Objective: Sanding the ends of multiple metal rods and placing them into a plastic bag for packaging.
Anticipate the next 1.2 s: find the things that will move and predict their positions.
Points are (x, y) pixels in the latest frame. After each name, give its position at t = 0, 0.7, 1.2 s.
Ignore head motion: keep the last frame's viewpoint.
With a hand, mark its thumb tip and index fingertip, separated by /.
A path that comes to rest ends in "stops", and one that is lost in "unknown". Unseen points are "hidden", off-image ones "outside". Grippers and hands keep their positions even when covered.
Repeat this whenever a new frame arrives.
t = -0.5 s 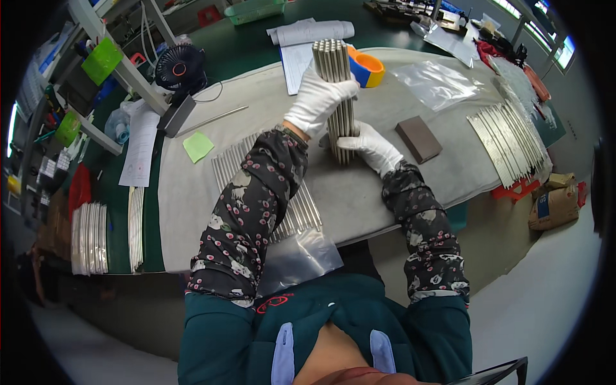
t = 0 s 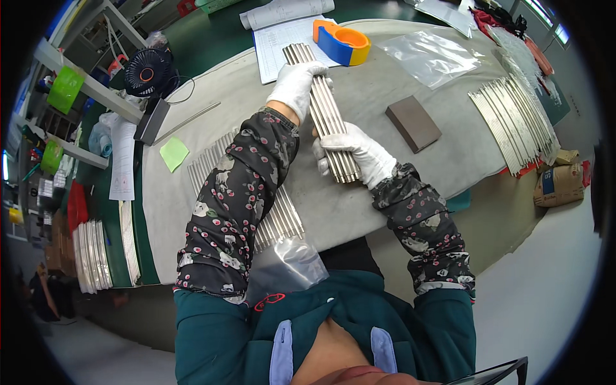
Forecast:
bundle of metal rods: (324, 111) (356, 251) (313, 270)
clear plastic bag containing metal rods: (265, 212) (255, 210) (246, 220)
left hand: (322, 67)/(323, 69) (267, 281)/(260, 258) (270, 262)/(262, 262)
right hand: (321, 141)/(311, 133) (381, 312)/(361, 286) (343, 321)/(325, 298)

